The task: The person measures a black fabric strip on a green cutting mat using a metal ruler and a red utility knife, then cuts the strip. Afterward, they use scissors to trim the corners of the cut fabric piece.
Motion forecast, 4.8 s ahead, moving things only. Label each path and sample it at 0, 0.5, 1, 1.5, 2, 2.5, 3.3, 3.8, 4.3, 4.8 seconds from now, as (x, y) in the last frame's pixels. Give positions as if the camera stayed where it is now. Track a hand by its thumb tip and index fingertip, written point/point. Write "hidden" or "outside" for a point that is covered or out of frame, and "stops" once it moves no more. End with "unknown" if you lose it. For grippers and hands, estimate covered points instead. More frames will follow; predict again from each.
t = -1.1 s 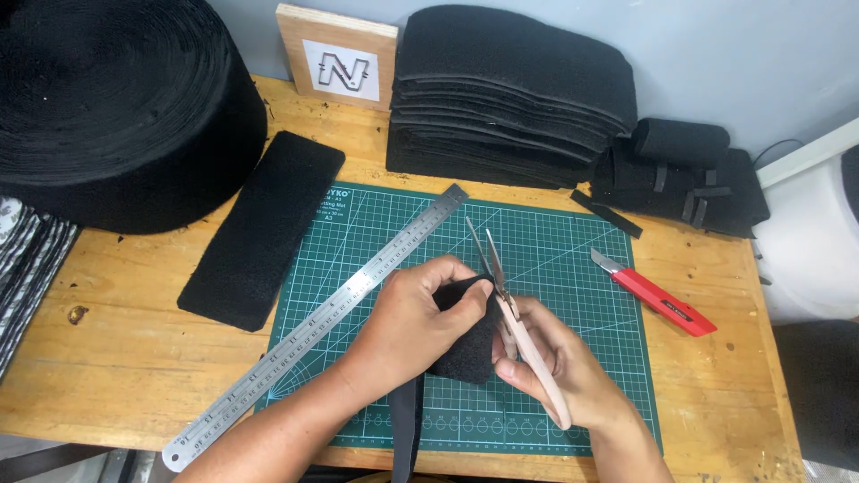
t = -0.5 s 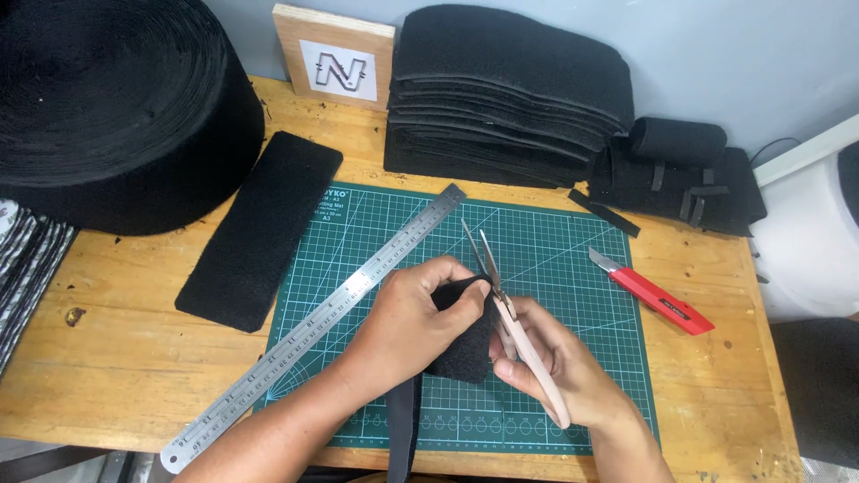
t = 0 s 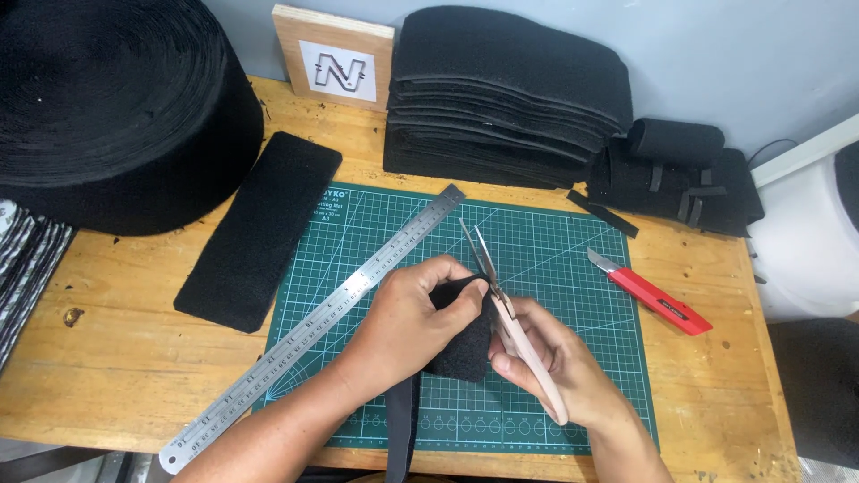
pink-handled scissors: (510, 319) (510, 319) (512, 320) (512, 322) (511, 322) (515, 322) (510, 319) (512, 309) (557, 286) (567, 282)
left hand: (481, 286)/(477, 302) (481, 287)/(475, 305) (482, 287)/(478, 304) (483, 287)/(478, 304) (481, 285)/(477, 303) (483, 283)/(483, 299) (482, 284)/(479, 301) (482, 284)/(474, 302) (498, 297)/(503, 301) (504, 310)/(519, 297)
right hand: (493, 363)/(486, 319) (493, 363)/(485, 318) (499, 369)/(488, 321) (499, 365)/(489, 326) (502, 367)/(488, 327) (505, 367)/(499, 345) (497, 364)/(489, 324) (497, 354)/(494, 316) (512, 329)/(524, 276) (518, 320)/(541, 271)

